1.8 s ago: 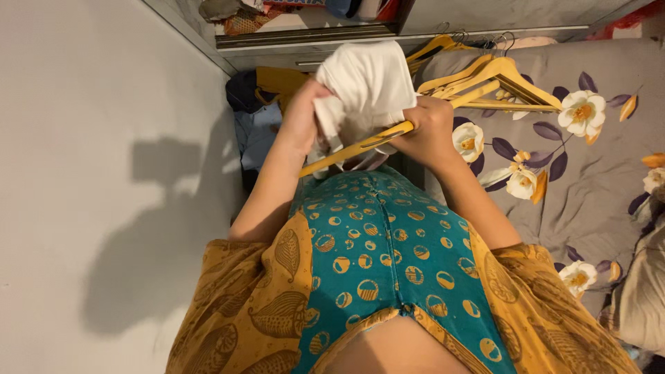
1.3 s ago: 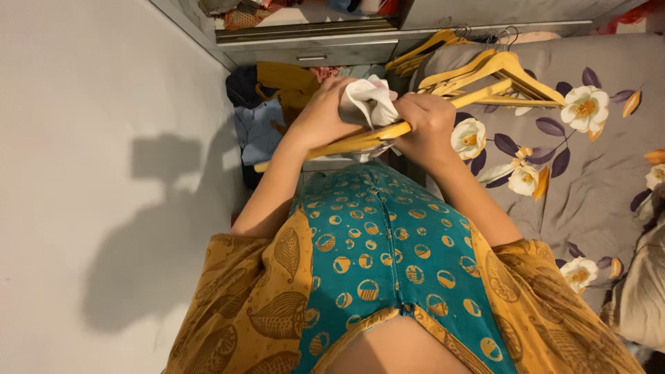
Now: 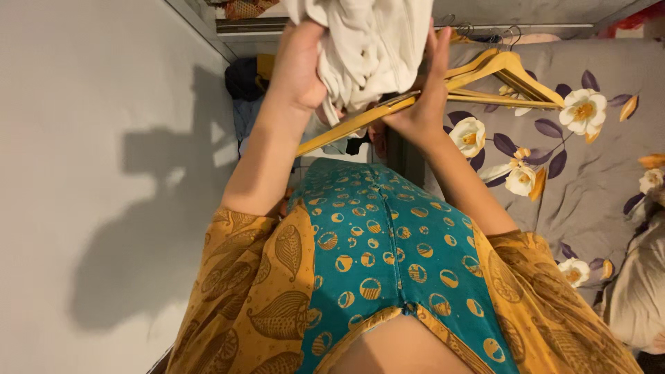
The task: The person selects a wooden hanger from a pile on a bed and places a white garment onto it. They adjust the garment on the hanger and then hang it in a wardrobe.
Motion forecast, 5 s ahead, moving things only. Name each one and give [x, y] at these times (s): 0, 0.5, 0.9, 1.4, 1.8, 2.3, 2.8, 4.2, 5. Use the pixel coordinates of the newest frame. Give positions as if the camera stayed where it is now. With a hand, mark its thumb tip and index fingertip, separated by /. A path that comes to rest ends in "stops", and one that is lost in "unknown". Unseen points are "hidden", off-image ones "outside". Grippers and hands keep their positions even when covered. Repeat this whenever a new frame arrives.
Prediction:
wooden hanger: [387, 110] [379, 114] [380, 130] [386, 120] [385, 130] [389, 132] [384, 119] [385, 138] [390, 127]
white and pink collared garment: [366, 52] [368, 62] [357, 65] [391, 75] [387, 83] [392, 81] [380, 60] [390, 71] [363, 70]
left hand: [329, 13]/[345, 2] [355, 29]/[372, 18] [323, 14]/outside [370, 114]/[361, 91] [356, 122]/[353, 84] [361, 93]/[362, 78] [356, 63]/[326, 73] [360, 100]/[350, 104] [337, 50]/[317, 70]
right hand: [362, 102]/[452, 30] [362, 111]/[411, 47] [372, 130]/[391, 91] [390, 107]/[402, 88] [385, 121]/[391, 102] [391, 115]/[397, 96] [394, 96]/[429, 63] [370, 127]/[394, 119] [385, 111]/[395, 85]

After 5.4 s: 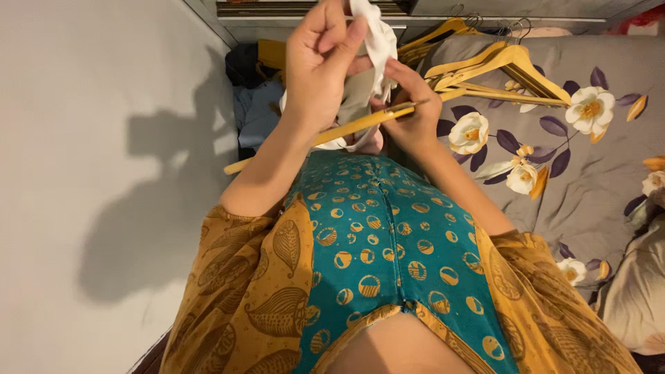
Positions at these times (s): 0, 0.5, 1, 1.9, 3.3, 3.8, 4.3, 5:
wooden hanger: [379, 117] [383, 118] [387, 127] [381, 142] [387, 143] [388, 141] [387, 131] [385, 147]
white and pink collared garment: [372, 57] [381, 60] [378, 64] [365, 87] [379, 85] [372, 88] [363, 86] [367, 100]
left hand: [357, 27]/[333, 53] [351, 33]/[324, 58] [351, 52]/[335, 66] [366, 128]/[372, 112] [372, 103]/[369, 99] [360, 98]/[359, 100] [360, 108]/[363, 110] [366, 141]/[377, 115]
right hand: [372, 101]/[388, 74] [370, 108]/[379, 91] [378, 110]/[385, 105] [373, 135]/[379, 126] [377, 136]/[385, 111] [380, 128]/[391, 117] [376, 121]/[388, 112] [371, 140]/[388, 127]

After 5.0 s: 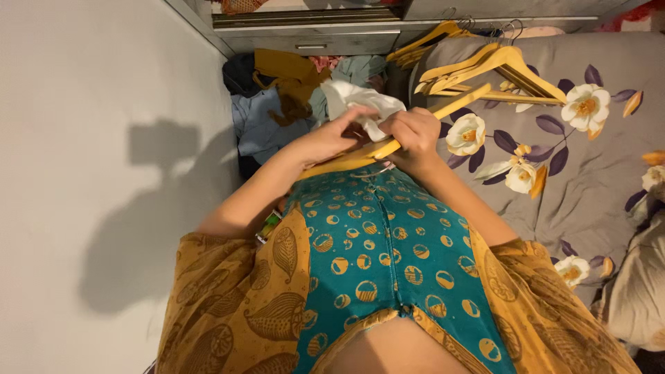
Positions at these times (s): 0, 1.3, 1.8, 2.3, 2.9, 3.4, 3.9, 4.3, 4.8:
wooden hanger: [382, 151] [444, 57] [446, 38] [407, 58] [388, 64] [422, 72] [459, 57] [456, 56] [419, 84]
white and pink collared garment: [364, 104] [353, 127] [367, 118] [358, 106] [354, 108] [379, 151] [383, 130] [374, 129] [357, 123]
left hand: [364, 145]/[374, 119] [350, 104]/[353, 99] [356, 116]/[356, 115] [380, 151]/[376, 153] [369, 169]/[385, 149] [378, 108]/[378, 62] [351, 96]/[355, 75] [359, 125]/[359, 119] [349, 133]/[354, 102]
right hand: [368, 143]/[385, 130] [436, 64]/[455, 47] [420, 53]/[437, 41] [391, 82]/[405, 72] [368, 109]/[363, 98] [403, 123]/[379, 101] [428, 102]/[419, 89] [414, 94]/[418, 77] [406, 100]/[411, 88]

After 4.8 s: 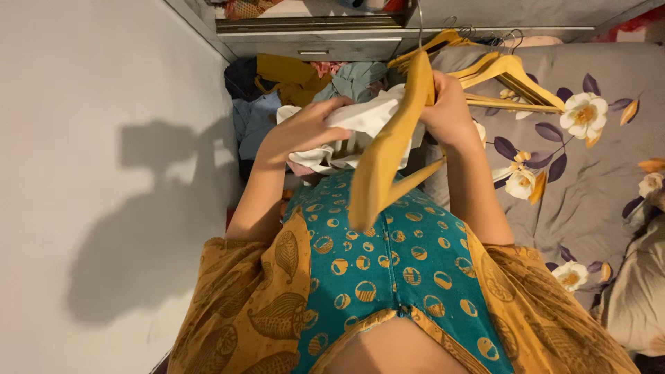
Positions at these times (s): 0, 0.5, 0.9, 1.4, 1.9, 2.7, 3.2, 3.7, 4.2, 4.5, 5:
wooden hanger: [416, 88] [398, 98] [401, 99] [394, 110] [382, 83] [417, 22] [493, 44] [476, 44] [528, 57] [458, 60] [426, 53]
white and pink collared garment: [355, 127] [352, 129] [351, 118] [347, 141] [372, 137] [353, 126] [358, 119] [359, 123] [354, 123] [358, 122] [370, 121]
left hand: [348, 136]/[353, 106] [331, 127]/[328, 118] [347, 104]/[352, 101] [365, 133]/[380, 94] [354, 90]/[339, 73] [388, 57]/[371, 43] [397, 71]/[384, 69] [407, 81]/[397, 76] [388, 71]/[382, 64] [395, 81]/[396, 72] [340, 101]/[355, 72]
right hand: [403, 104]/[409, 92] [394, 116]/[399, 102] [399, 118]/[405, 98] [384, 122]/[389, 98] [380, 91]/[396, 71] [417, 24]/[431, 18] [432, 30]/[438, 33] [429, 36]/[411, 44] [475, 45]/[446, 43] [424, 45]/[408, 49] [420, 60]/[455, 27]

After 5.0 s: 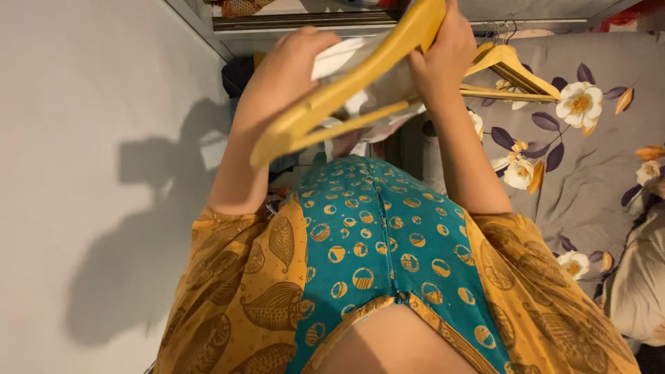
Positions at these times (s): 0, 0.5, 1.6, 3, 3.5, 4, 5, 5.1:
wooden hanger: [416, 29] [430, 70] [424, 76] [426, 69] [433, 63] [429, 62] [456, 62] [452, 67]
white and pink collared garment: [359, 99] [352, 100] [345, 113] [361, 106] [349, 89] stops
left hand: [327, 75]/[341, 44] [315, 91]/[316, 90] [311, 128]/[323, 91] [286, 56]/[270, 48] [244, 14]/outside unknown
right hand: [409, 37]/[444, 1] [404, 77]/[443, 59] [409, 93]/[423, 79] [410, 88]/[435, 74] [415, 83]/[438, 68] [417, 82]/[438, 64] [446, 80]/[455, 76] [448, 80]/[457, 78]

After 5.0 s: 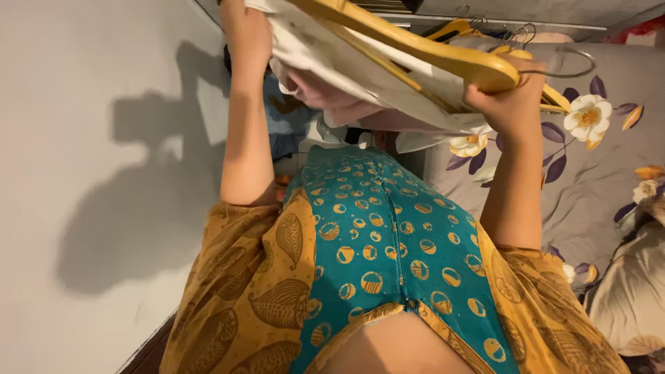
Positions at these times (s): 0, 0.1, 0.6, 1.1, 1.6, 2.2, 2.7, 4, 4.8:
wooden hanger: [478, 69] [473, 73] [463, 89] [460, 89] [456, 89] [447, 66] [432, 55] [409, 74] [385, 72]
white and pink collared garment: [364, 83] [364, 83] [364, 94] [357, 89] [358, 90] [369, 89] [378, 101] [374, 105] [362, 95]
left hand: outside [274, 5]/outside [266, 32]/[272, 5] [295, 37]/[306, 12] [271, 28]/[264, 8] [354, 83]/[350, 51] [332, 79]/[343, 61] [339, 86]/[310, 63] [320, 83]/[287, 67]
right hand: [466, 86]/[475, 83] [468, 86]/[477, 85] [463, 99]/[477, 99] [461, 101]/[475, 97] [456, 103]/[470, 97] [443, 81]/[453, 71] [433, 70]/[450, 64] [467, 45]/[468, 41] [437, 64]/[456, 62]

